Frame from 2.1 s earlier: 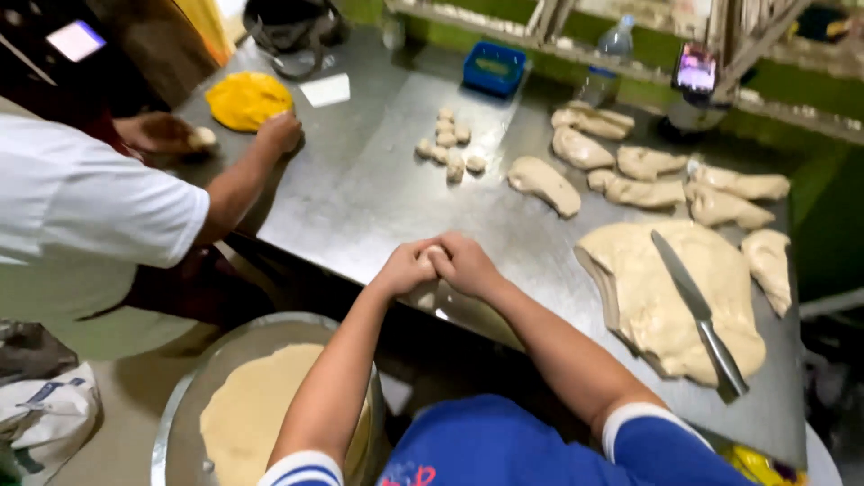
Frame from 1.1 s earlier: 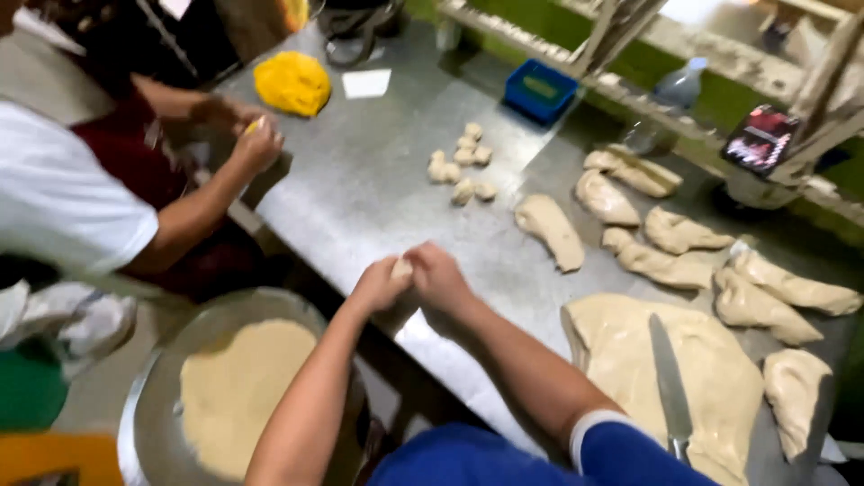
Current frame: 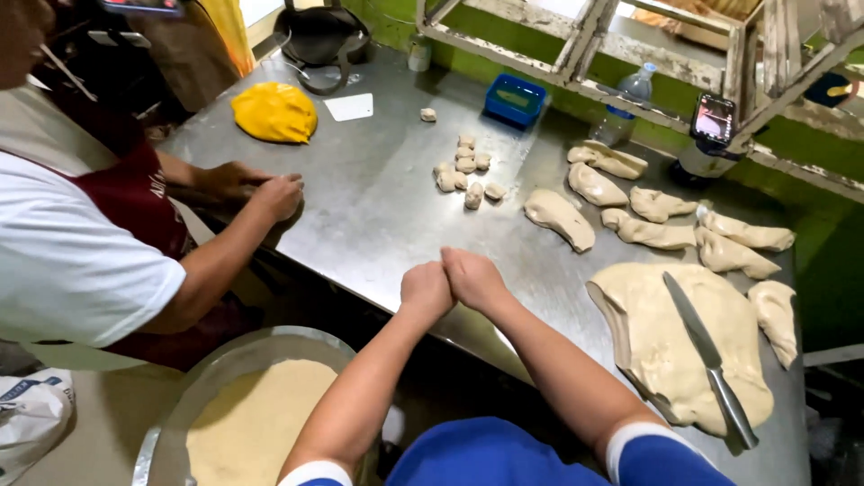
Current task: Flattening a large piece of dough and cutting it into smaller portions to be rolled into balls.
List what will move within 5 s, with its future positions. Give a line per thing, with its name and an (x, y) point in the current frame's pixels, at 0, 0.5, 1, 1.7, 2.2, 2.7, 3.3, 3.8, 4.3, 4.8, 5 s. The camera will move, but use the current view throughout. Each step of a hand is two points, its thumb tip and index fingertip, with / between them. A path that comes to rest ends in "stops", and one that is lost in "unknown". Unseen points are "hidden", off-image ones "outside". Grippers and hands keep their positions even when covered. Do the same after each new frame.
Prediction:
short dough rope: hidden (444, 263) (436, 273) (425, 286) (441, 281) (593, 95) hidden hidden hidden hidden hidden
left hand: (450, 286)/(445, 283) (453, 265)/(427, 259) (453, 272)/(449, 283) (431, 292)/(430, 268) (437, 272)/(433, 287) (453, 294)/(452, 316) (579, 284)/(569, 283) (713, 165)/(689, 117) (713, 154)/(690, 112) (712, 149)/(687, 112) (715, 148)/(687, 113)
right hand: (441, 255)/(442, 269) (453, 254)/(453, 238) (446, 247)/(446, 268) (429, 268)/(427, 250) (440, 287)/(433, 291) (552, 162)/(580, 136) (597, 291)/(594, 286) (701, 409)/(696, 407) (685, 445)/(680, 442) (682, 462)/(680, 459) (682, 465)/(680, 462)

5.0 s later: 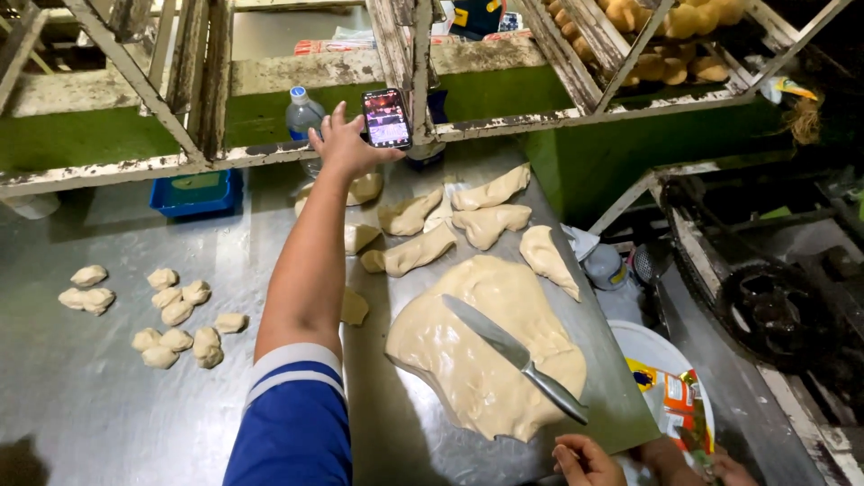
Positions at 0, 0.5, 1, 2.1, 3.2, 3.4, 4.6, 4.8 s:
long strip of dough: (354, 306) (354, 306) (354, 306) (354, 306) (354, 306) (354, 306) (347, 431) (328, 442)
left hand: (404, 151)/(363, 120) (404, 150)/(362, 120) (405, 155)/(362, 120) (402, 147)/(363, 117) (396, 160)/(357, 115) (386, 168)/(349, 119) (347, 447)/(314, 417) (368, 472)/(351, 423)
right hand: (559, 447)/(558, 440) (556, 446)/(555, 438) (553, 448)/(552, 442) (542, 456)/(541, 448) (552, 463)/(551, 455) (555, 457)/(554, 449) (362, 476)/(351, 427) (352, 476)/(348, 418)

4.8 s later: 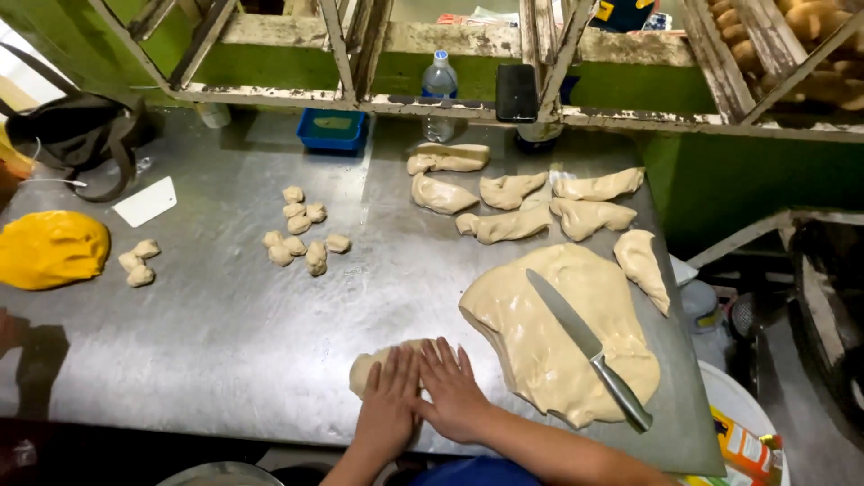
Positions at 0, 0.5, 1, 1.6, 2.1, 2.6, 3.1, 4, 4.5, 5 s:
long strip of dough: (391, 364) (384, 339) (355, 319) (334, 331) (362, 351) (387, 366) (334, 396) (312, 395) (304, 414) (280, 413)
left hand: (419, 400)/(417, 352) (404, 377)/(378, 333) (331, 305)/(294, 276) (307, 325)/(271, 296) (324, 372)/(282, 342) (353, 405)/(317, 386) (407, 354)/(406, 362) (307, 388)/(295, 360) (304, 378)/(277, 379) (321, 371)/(319, 375)
right hand: (408, 395)/(414, 348) (391, 349)/(384, 321) (344, 300)/(358, 260) (325, 310)/(356, 274) (391, 340)/(402, 298) (444, 380)/(444, 345) (391, 372)/(394, 358) (278, 383)/(269, 376) (303, 398)/(302, 393) (280, 362)/(307, 369)

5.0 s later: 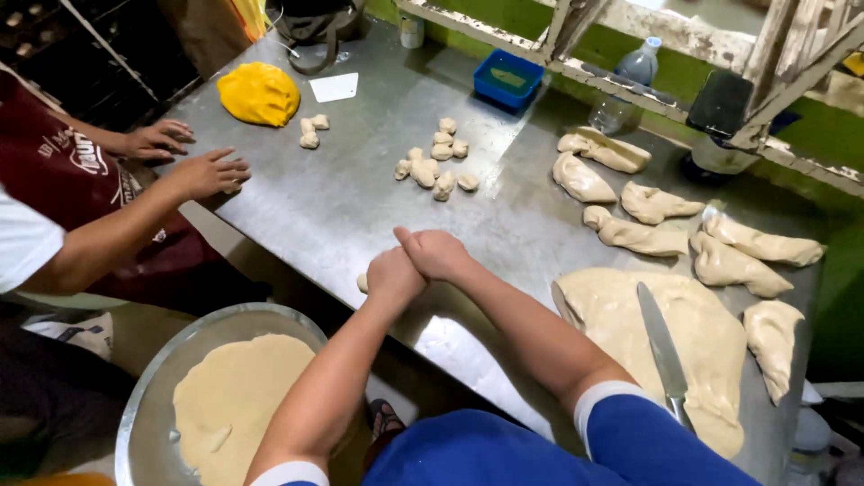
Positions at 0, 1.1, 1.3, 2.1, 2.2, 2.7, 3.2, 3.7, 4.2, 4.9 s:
long strip of dough: (370, 281) (372, 267) (380, 269) (374, 265) (383, 253) (382, 230) (358, 276) (342, 274) (326, 271) (356, 254)
left hand: (419, 262)/(413, 267) (397, 223)/(385, 222) (422, 244)/(398, 195) (407, 247)/(397, 201) (405, 248)/(406, 228) (389, 225)/(381, 227) (412, 251)/(406, 251) (392, 253)/(378, 212) (386, 252)/(379, 257) (396, 259)/(391, 259)
right hand: (399, 231)/(409, 254) (396, 244)/(387, 243) (398, 219)/(397, 208) (391, 221)/(388, 220) (400, 227)/(392, 224) (375, 232)/(392, 241) (387, 221)/(397, 240) (364, 222)/(368, 218) (350, 242)/(380, 263) (369, 224)/(385, 243)

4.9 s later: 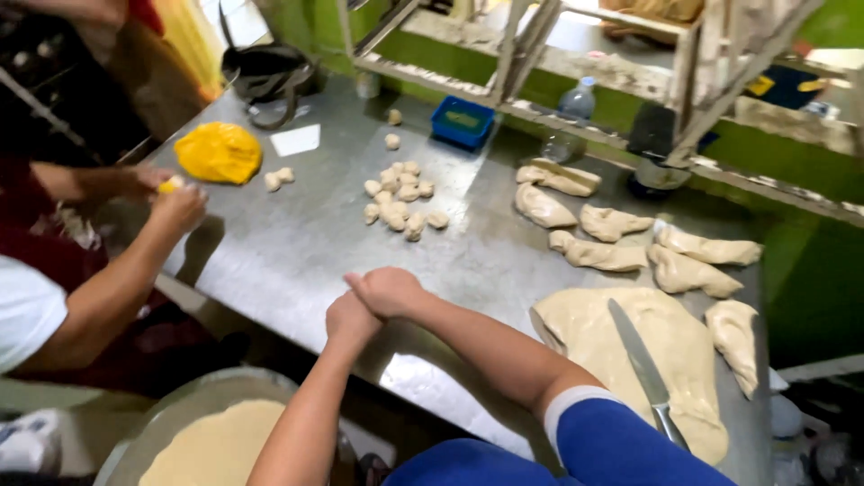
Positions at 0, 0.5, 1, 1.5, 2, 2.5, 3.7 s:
long strip of dough: (336, 306) (357, 292) (360, 298) (364, 304) (350, 303) (337, 302) hidden
left hand: (377, 305)/(372, 305) (369, 301)/(343, 261) (351, 299)/(350, 304) (379, 313)/(354, 276) (355, 311)/(350, 312) (346, 319)/(343, 287) (512, 254)/(503, 239)
right hand: (347, 275)/(365, 291) (338, 275)/(339, 263) (319, 283)/(350, 307) (361, 287)/(356, 285) (338, 309)/(359, 324) (333, 296)/(330, 288) (536, 312)/(525, 301)

